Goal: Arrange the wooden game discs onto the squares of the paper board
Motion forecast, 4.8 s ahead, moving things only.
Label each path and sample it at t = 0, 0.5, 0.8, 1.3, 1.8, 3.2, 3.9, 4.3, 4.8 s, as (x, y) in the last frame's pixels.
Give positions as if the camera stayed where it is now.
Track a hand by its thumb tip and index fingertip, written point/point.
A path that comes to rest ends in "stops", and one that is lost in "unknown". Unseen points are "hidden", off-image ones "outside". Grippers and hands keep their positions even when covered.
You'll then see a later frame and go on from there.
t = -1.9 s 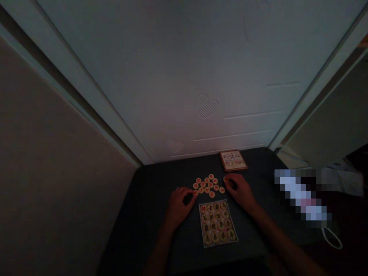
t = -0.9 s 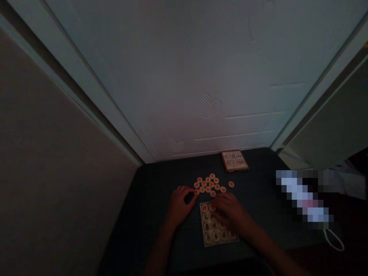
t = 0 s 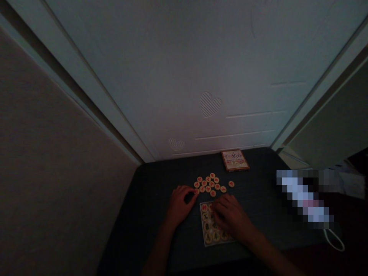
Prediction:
left hand: (196, 195)/(197, 193) (196, 195)/(196, 194) (196, 195)/(196, 193) (197, 195)/(197, 193) (196, 195)/(196, 193) (196, 196)/(196, 193) (206, 182)/(207, 179) (208, 181)/(211, 179) (210, 188)/(213, 180)
right hand: (215, 212)/(212, 212) (213, 214)/(212, 213) (214, 219)/(213, 215) (215, 217)/(212, 213) (213, 213)/(212, 213) (239, 201)/(237, 199) stops

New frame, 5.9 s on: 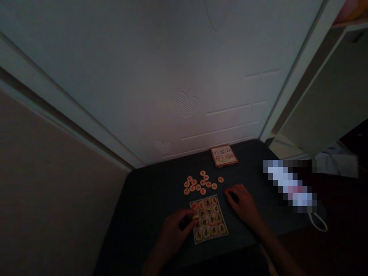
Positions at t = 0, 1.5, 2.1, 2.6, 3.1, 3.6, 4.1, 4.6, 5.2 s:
left hand: (196, 221)/(197, 216) (196, 224)/(198, 219) (195, 222)/(198, 218) (195, 220)/(198, 216) (194, 220)/(197, 216) (195, 220)/(197, 217) (185, 198)/(186, 195) (185, 199)/(187, 197) (186, 199)/(188, 199)

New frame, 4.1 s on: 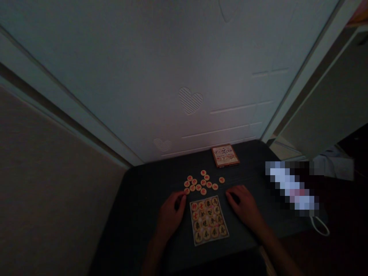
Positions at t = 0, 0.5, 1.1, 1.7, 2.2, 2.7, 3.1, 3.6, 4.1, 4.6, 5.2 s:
round wooden disc with red character: (194, 182) (194, 182) (194, 182) (194, 182) (194, 182) (194, 182) (194, 182) (194, 182) (195, 182) (195, 182) (210, 205)
round wooden disc with red character: (222, 180) (222, 180) (222, 180) (221, 180) (220, 180) (213, 180) hidden hidden hidden hidden (217, 180)
right hand: (228, 195)/(226, 195) (228, 195)/(226, 195) (228, 195)/(226, 193) (224, 185)/(221, 181) (224, 186)/(219, 181) (213, 183)/(209, 181) (194, 189)/(193, 186) (198, 188)/(193, 185) (197, 187)/(194, 185) (196, 185)/(194, 184) (212, 211)/(209, 208)

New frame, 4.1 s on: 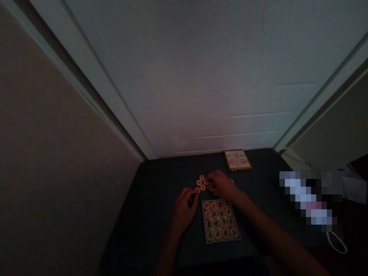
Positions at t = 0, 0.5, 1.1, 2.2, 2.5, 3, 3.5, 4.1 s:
round wooden disc with red character: (206, 182) (207, 181) (223, 205) stops
right hand: (209, 186)/(206, 183) (209, 184)/(207, 183) (225, 210)/(222, 207) (222, 209)/(222, 207) (222, 209)/(222, 207) (223, 209)/(221, 208) (223, 210)/(221, 207) (232, 207)/(227, 202)

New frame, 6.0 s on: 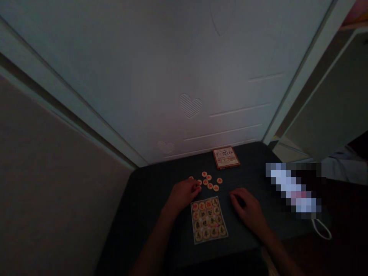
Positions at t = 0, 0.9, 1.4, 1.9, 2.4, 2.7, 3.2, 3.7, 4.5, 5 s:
round wooden disc with red character: (199, 189) (198, 189) (198, 188) (197, 189) (194, 211) (196, 224) stops
left hand: (200, 189)/(201, 189) (199, 190)/(200, 190) (199, 191)/(199, 188) (198, 193)/(198, 192) (193, 215)/(194, 213) (196, 228)/(197, 225) (197, 234)/(200, 230) (197, 234)/(200, 229) (200, 231)/(203, 225) (199, 230)/(202, 220)

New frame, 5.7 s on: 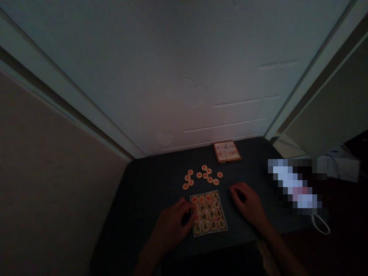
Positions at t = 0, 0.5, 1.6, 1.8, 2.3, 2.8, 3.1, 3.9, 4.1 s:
round wooden disc with red character: (185, 186) (185, 186) (185, 186) (185, 186) (186, 186) (190, 181) stops
left hand: (193, 217)/(196, 212) (194, 218)/(196, 212) (183, 193)/(184, 188) (183, 192)/(184, 188) (184, 192)/(185, 188) (190, 186)/(190, 182) (188, 186)/(188, 179) stops
right hand: (233, 192)/(230, 190) (233, 192)/(230, 190) (231, 192)/(228, 190) (229, 190)/(225, 186) (219, 185)/(217, 178) (216, 182)/(215, 177) (217, 181)/(215, 178) (215, 182)/(211, 181) (213, 183)/(209, 182)

